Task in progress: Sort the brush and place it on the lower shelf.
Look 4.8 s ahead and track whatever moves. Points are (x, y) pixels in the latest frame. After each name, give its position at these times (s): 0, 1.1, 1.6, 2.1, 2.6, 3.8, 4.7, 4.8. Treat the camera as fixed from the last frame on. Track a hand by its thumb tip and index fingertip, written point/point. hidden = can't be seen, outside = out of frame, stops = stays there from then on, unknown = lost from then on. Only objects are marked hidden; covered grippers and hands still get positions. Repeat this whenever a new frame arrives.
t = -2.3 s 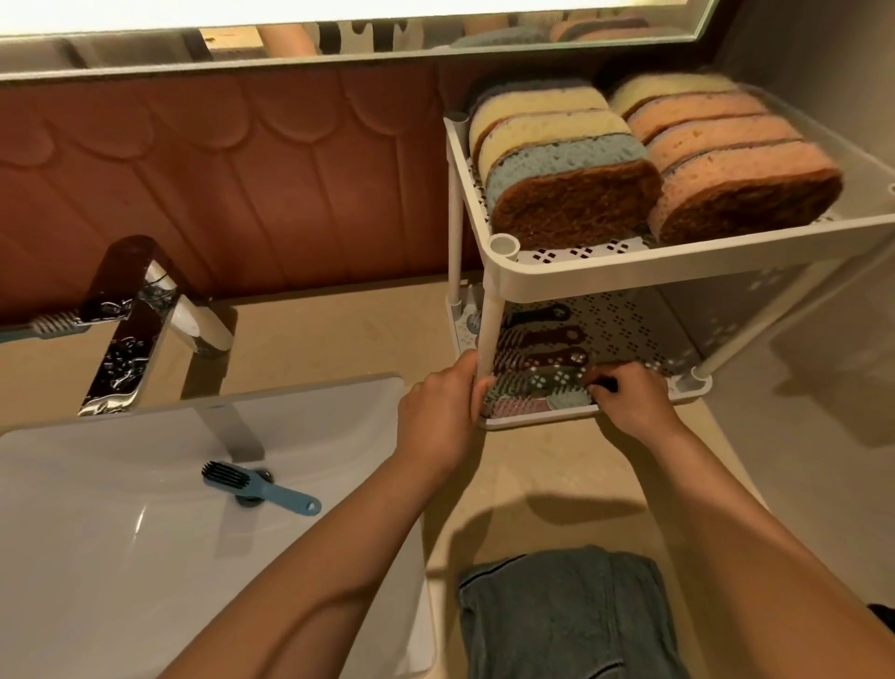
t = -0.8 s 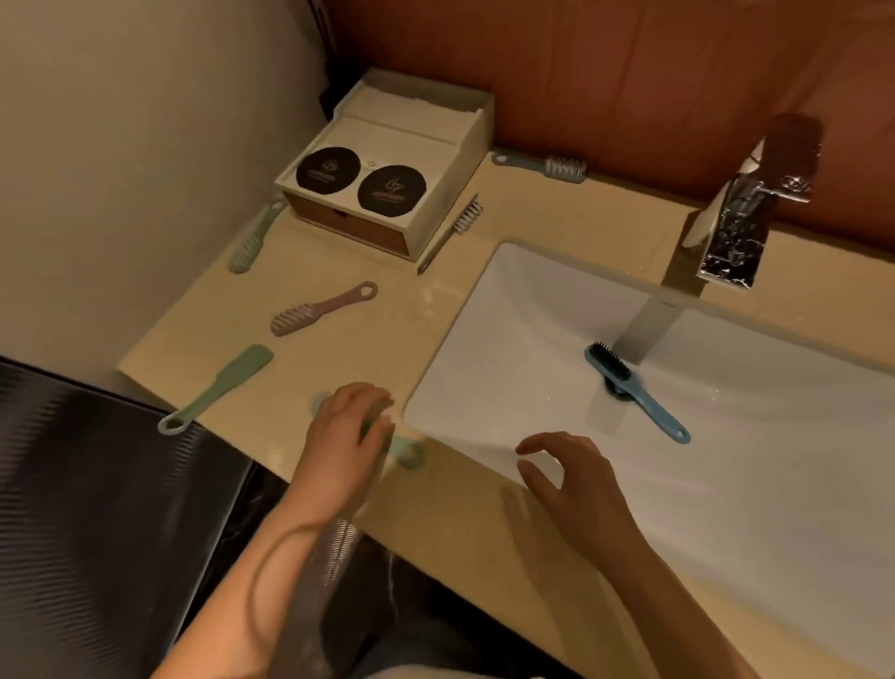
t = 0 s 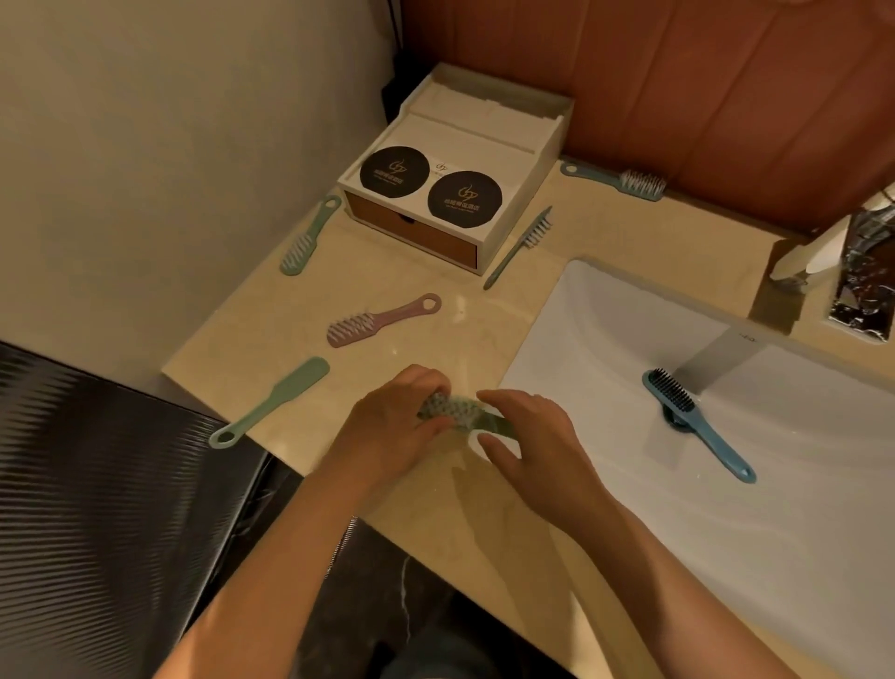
green scrub brush: (473, 417) (555, 389) (704, 420) outside outside outside outside outside
pink scrub brush: (382, 321) (419, 307) (586, 371) (867, 540) outside outside outside outside
left hand: (455, 411)/(449, 392) (391, 320)/(376, 297) (572, 386)/(555, 369) (893, 520)/(871, 476) outside outside outside outside
right hand: (472, 429)/(470, 397) (553, 393)/(550, 378) (712, 431)/(702, 409) outside outside outside outside outside

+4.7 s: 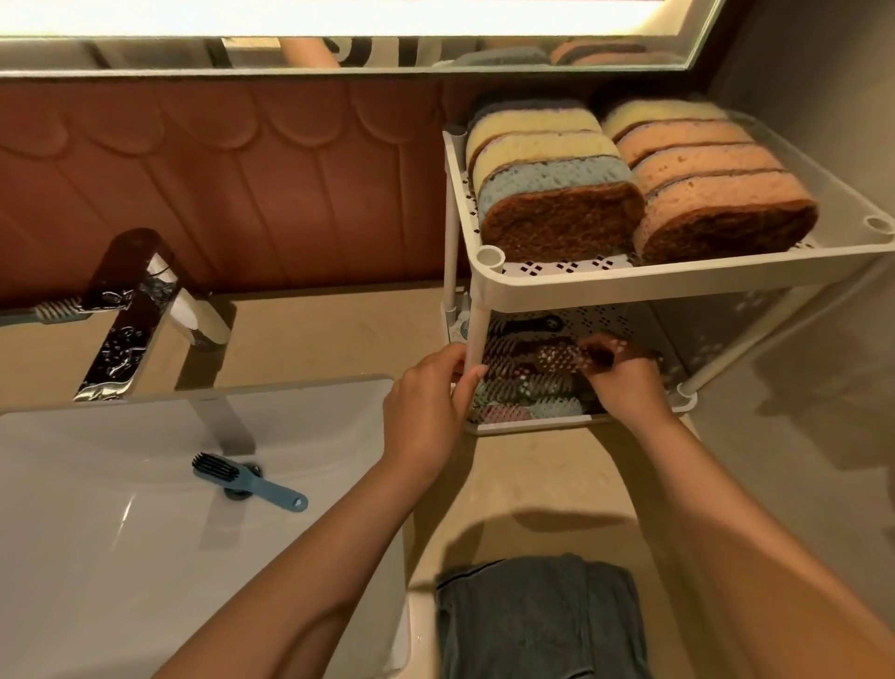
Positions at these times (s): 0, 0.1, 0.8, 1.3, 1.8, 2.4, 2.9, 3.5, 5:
pink scrub brush: (576, 358) (564, 353) (531, 361) hidden hidden hidden hidden hidden hidden
green scrub brush: outside outside outside outside outside outside outside outside (132, 536)
left hand: (484, 358)/(480, 353) (484, 359)/(479, 351) (474, 365)/(473, 355) (356, 517)/(364, 516) outside/(4, 659) outside outside outside outside
right hand: (581, 359)/(578, 344) (574, 351)/(571, 338) (560, 366)/(553, 352) (425, 495)/(412, 483) (145, 652)/(128, 645) outside outside outside (115, 501)/(125, 472)

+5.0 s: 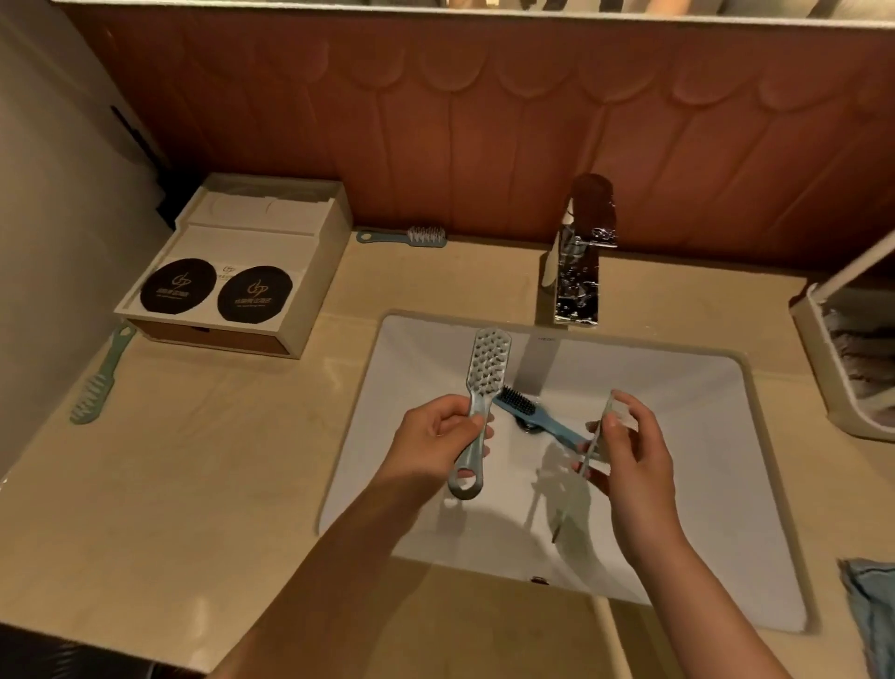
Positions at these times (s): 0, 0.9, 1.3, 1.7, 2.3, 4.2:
green scrub brush: (594, 445) outside outside outside hidden hidden
gray-blue scrub brush: (478, 409) (790, 462) (788, 422) (772, 428) (849, 451) (886, 347)
left hand: (482, 416)/(494, 420) (841, 471)/(855, 480) (841, 423)/(852, 435) (816, 428)/(835, 436) outside outside
right hand: (610, 413)/(606, 390) outside outside outside outside outside

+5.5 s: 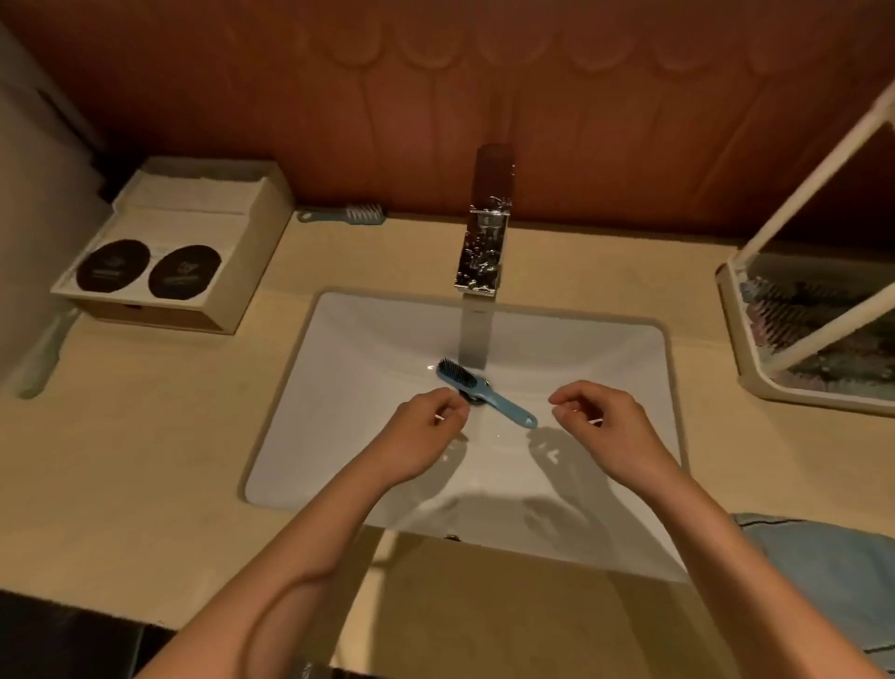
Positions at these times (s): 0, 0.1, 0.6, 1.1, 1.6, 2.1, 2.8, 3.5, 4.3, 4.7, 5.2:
gray-blue scrub brush: (341, 216) (341, 216) (341, 216) (337, 214) (340, 230) (287, 264) (264, 288) (365, 405) (686, 427) (850, 438) outside
green scrub brush: (48, 353) (48, 353) (48, 353) (48, 353) (48, 353) (46, 337) (37, 351) (233, 425) (519, 434) (679, 443) (740, 418)
left hand: (463, 406)/(472, 415) (408, 400)/(418, 406) (245, 351)/(258, 354) (206, 312)/(214, 311) (157, 325)/(175, 329) (43, 363)/(15, 358) (7, 375)/(3, 378) (198, 416)/(196, 400) (506, 376)/(517, 374) (670, 379)/(682, 385) (731, 351)/(742, 358)
right hand: (557, 408)/(547, 406) (507, 403)/(496, 401) (357, 309)/(362, 296) (360, 238)/(364, 207) (349, 239)/(364, 221) (289, 283)/(303, 271) (272, 304)/(274, 291) (384, 394)/(399, 374) unknown

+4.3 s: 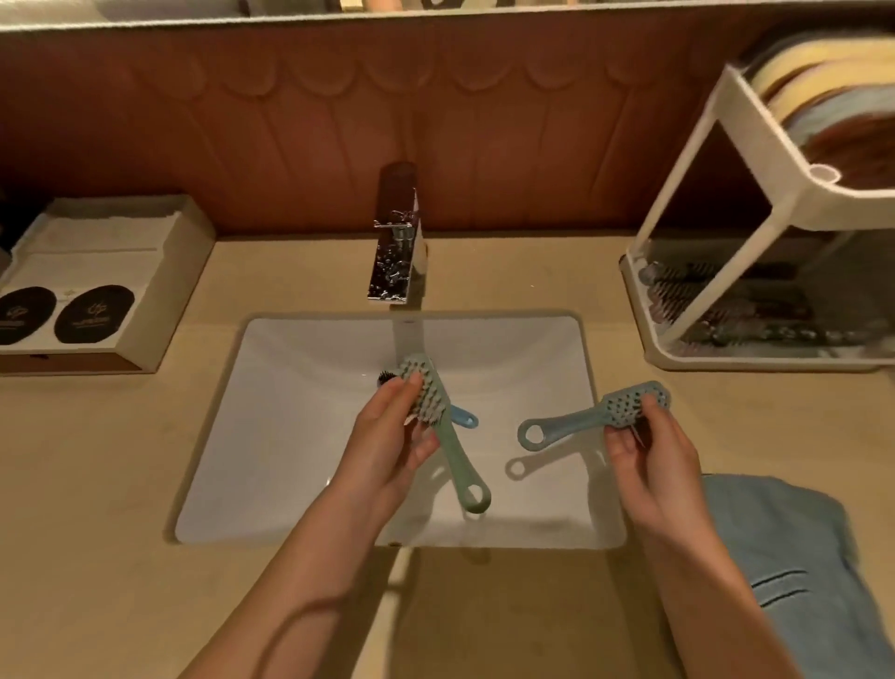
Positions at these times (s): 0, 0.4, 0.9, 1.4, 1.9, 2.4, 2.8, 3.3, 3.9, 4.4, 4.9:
gray-blue scrub brush: (602, 405) (748, 397) (809, 311) (769, 307) (790, 294) (790, 294) (790, 294) (790, 294) (790, 294) hidden hidden
green scrub brush: (445, 431) (597, 420) (650, 388) (652, 390) (703, 401) (773, 399) (836, 337) (797, 314) (817, 289) hidden hidden
blue brush with black bristles: (453, 413) (453, 413) (453, 413) (453, 413) (453, 413) (453, 413) (453, 413) (453, 413) (453, 413) (453, 413) (427, 397)
left hand: (424, 377)/(435, 374) (574, 362)/(585, 367) (627, 330)/(636, 336) (622, 337)/(629, 341) (674, 354)/(678, 358) (745, 338)/(720, 338) (725, 295)/(704, 289) (723, 291)/(699, 287) (702, 321)/(682, 296) (502, 426)/(507, 433) (336, 454)/(345, 462)

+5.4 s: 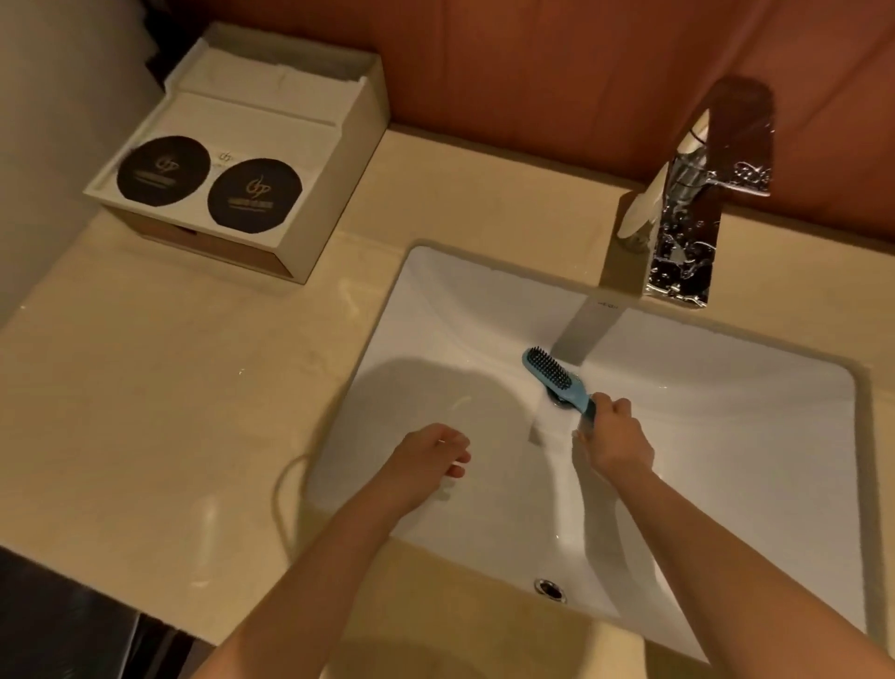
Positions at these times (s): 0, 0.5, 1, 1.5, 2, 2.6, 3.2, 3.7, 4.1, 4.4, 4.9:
blue brush with black bristles: (571, 392) (568, 411) (668, 413) (766, 487) outside outside outside outside outside stops
left hand: (461, 436)/(469, 442) (490, 443)/(499, 444) (632, 499)/(635, 470) (723, 529)/(726, 499) outside outside outside outside outside outside outside
right hand: (579, 428)/(594, 407) (570, 450)/(583, 450) (627, 453)/(621, 446) (769, 506)/(744, 462) outside outside outside outside outside outside outside

